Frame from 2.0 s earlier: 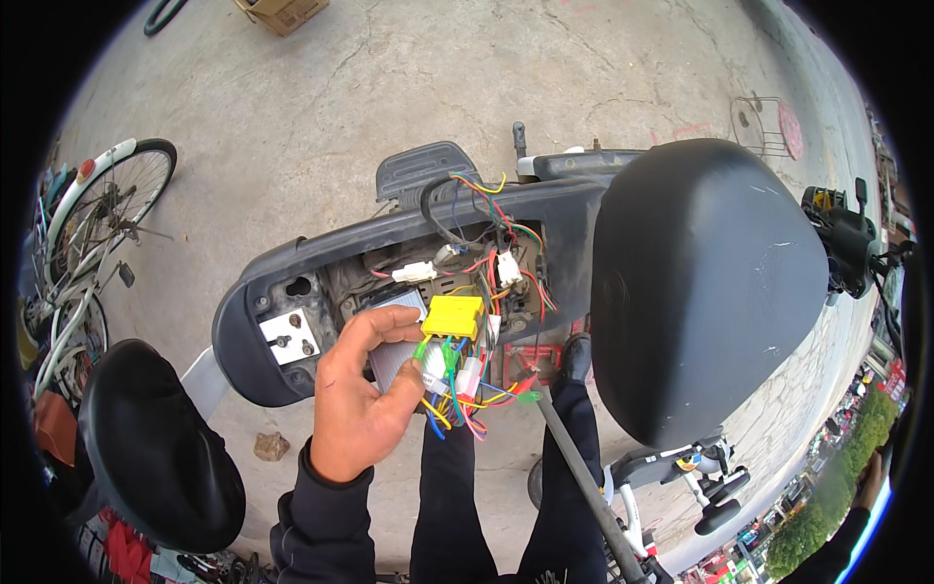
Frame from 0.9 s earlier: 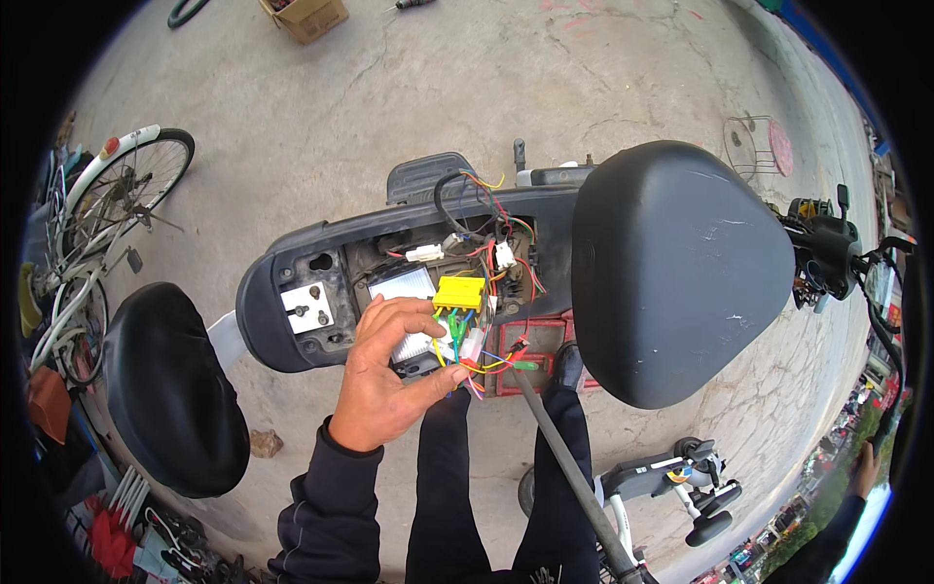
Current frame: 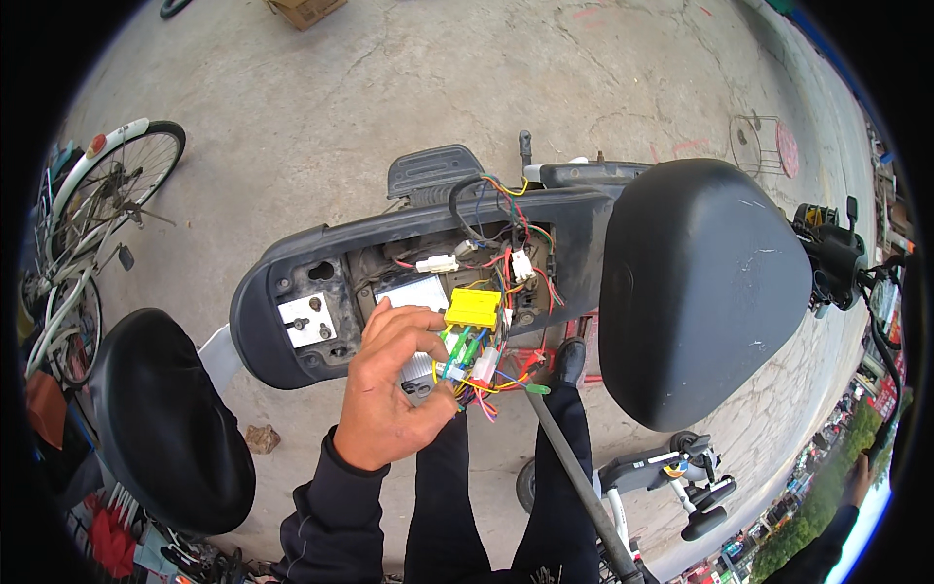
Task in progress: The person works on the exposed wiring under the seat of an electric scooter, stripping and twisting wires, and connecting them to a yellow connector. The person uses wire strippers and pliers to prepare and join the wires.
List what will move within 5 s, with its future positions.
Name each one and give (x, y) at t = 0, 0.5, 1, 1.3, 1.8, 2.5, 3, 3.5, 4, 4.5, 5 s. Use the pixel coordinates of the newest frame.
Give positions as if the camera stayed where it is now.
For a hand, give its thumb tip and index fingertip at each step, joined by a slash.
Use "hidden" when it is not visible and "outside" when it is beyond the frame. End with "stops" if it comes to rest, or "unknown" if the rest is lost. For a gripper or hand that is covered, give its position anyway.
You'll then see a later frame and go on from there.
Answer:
controller box with colored wire bundle and yellow connector: (454, 342) (453, 342) (453, 337) (448, 330) (446, 329) (443, 327) (442, 330) (444, 332) (429, 250) (421, 232) (432, 244)
left hand: (439, 388)/(434, 362) (428, 378)/(431, 357) (459, 390)/(460, 360) (449, 373)/(443, 339) (456, 376)/(429, 325) (452, 385)/(463, 363) (499, 448)/(515, 436) (472, 394)/(486, 366) (456, 303)/(452, 270) (436, 287)/(431, 249) (451, 280)/(424, 248)

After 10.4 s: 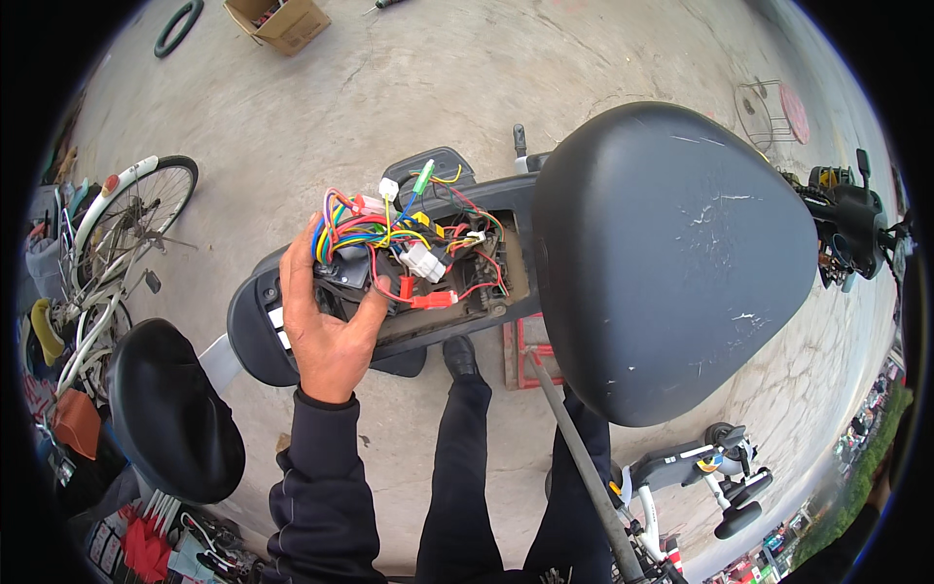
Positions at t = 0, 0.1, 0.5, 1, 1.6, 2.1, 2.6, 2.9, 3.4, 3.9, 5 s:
thin wire lead with small black plug: hidden hidden hidden hidden hidden hidden (504, 243) (502, 251) (513, 249) (502, 245) (490, 270)
left hand: (378, 281)/(322, 221) (381, 278)/(322, 217) (388, 330)/(324, 285) (453, 269)/(418, 240) (446, 265)/(440, 263) (441, 261)/(437, 262) (540, 280)/(509, 244) (524, 254)/(504, 237) (528, 249)/(527, 250) (515, 244)/(522, 256) (470, 268)/(511, 263)

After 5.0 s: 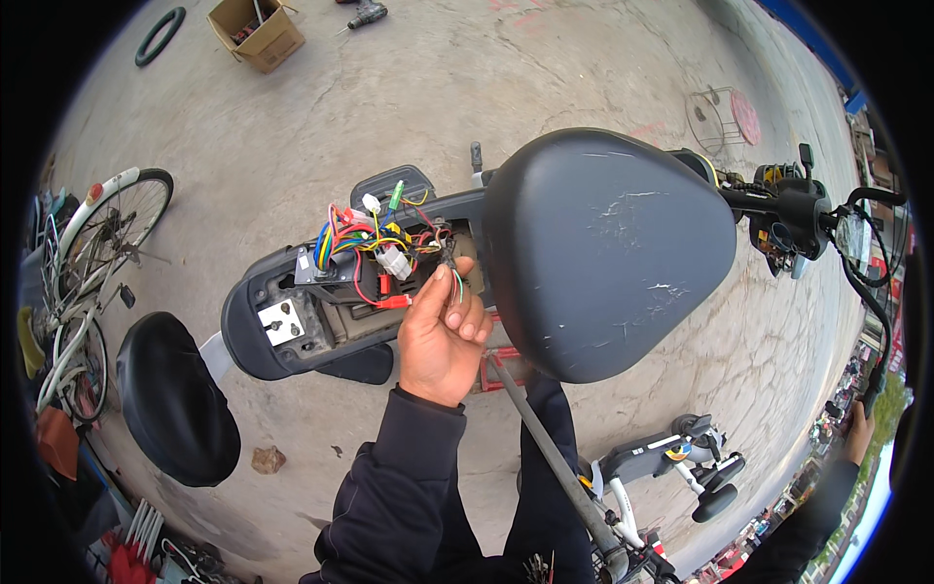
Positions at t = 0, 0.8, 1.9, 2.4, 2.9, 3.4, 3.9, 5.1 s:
thin wire lead with small black plug: (451, 267) (458, 272) (462, 295) (457, 307) (456, 305) (456, 303) (454, 303) hidden
left hand: (435, 267)/(468, 262) (463, 291)/(470, 274) (474, 331)/(465, 305) (463, 340)/(457, 320) (462, 350)/(458, 321) stops

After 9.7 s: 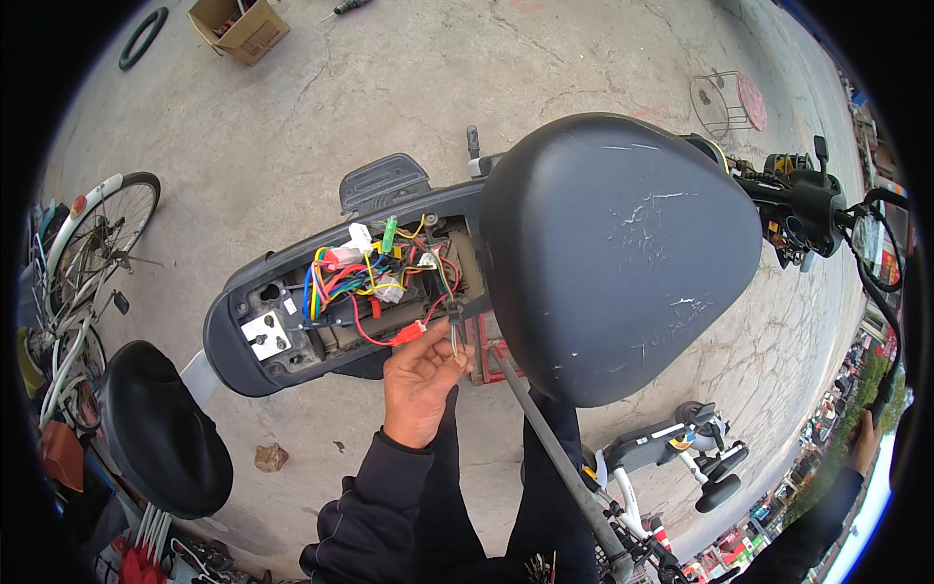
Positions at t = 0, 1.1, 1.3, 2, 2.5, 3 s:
controller box with colored wire bundle and yellow connector: (349, 279) (339, 257) (340, 260) (338, 266) (319, 285) (319, 285)
thin wire lead with small black plug: (454, 312) (464, 284) stops
left hand: (460, 357)/(452, 318) (383, 324)/(359, 279) (404, 333)/(364, 281) (428, 316)/(395, 265) (297, 486)/(296, 474) (160, 432)/(122, 400)
right hand: (866, 410)/(864, 412) (867, 416)/(864, 413) (867, 416)/(863, 417) (870, 402)/(866, 406) (868, 386)/(884, 391) (864, 384)/(862, 389)

